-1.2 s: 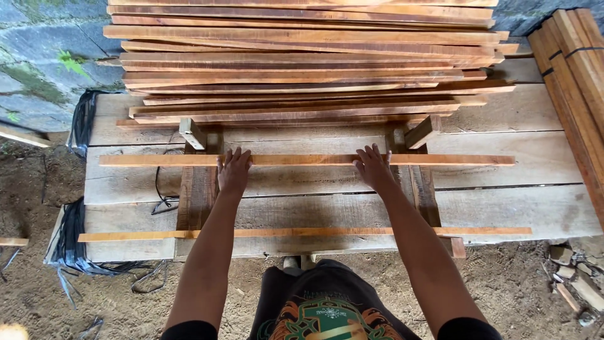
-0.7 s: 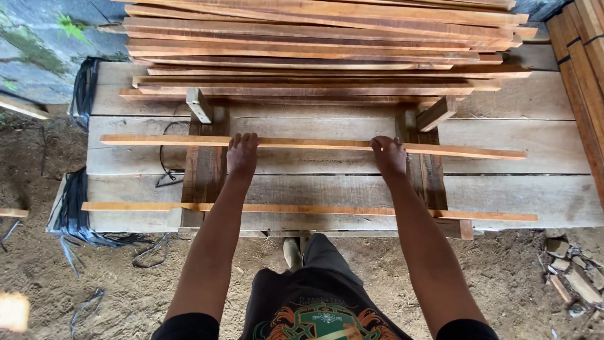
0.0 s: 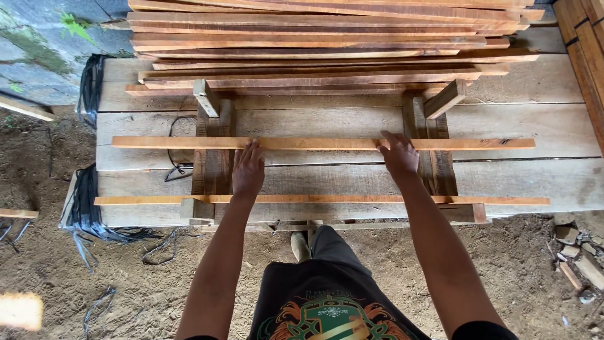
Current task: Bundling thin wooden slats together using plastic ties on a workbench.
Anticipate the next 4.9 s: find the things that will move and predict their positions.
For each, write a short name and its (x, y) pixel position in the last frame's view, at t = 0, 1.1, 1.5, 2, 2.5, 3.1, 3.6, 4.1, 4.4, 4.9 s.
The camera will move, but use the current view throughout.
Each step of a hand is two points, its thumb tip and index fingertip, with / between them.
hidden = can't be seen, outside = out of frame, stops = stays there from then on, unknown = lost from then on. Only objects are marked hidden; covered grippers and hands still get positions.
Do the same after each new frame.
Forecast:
thin wooden slat: (323, 144) (319, 158) (321, 162) (317, 169) (320, 189) (324, 179) stops
left hand: (261, 159)/(261, 149) (258, 164)/(257, 163) (263, 167)/(262, 154) (261, 166)/(260, 170) (262, 175)/(258, 182) (266, 176)/(259, 181) (260, 99)/(259, 102) (262, 62)/(256, 44) (261, 45)/(258, 40) (255, 46)/(250, 38)
right hand: (379, 148)/(382, 141) (376, 161)/(379, 156) (369, 166)/(376, 153) (371, 166)/(377, 166) (369, 172)/(377, 182) (373, 157)/(379, 163) (383, 89)/(386, 90) (370, 57)/(377, 38) (370, 53)/(372, 39) (383, 45)/(389, 30)

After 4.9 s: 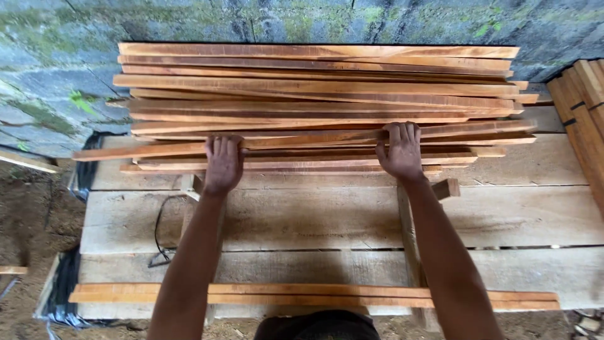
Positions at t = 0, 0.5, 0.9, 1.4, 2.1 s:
thin wooden slat: (307, 141) (299, 206) (313, 206) (313, 202) (313, 216)
left hand: (247, 147)/(241, 138) (250, 212)/(245, 201) (262, 215)/(263, 199) (268, 204)/(262, 192) (257, 222)/(255, 214)
right hand: (380, 144)/(385, 131) (370, 217)/(390, 205) (368, 220)/(376, 203) (367, 207)/(374, 199) (375, 227)/(378, 213)

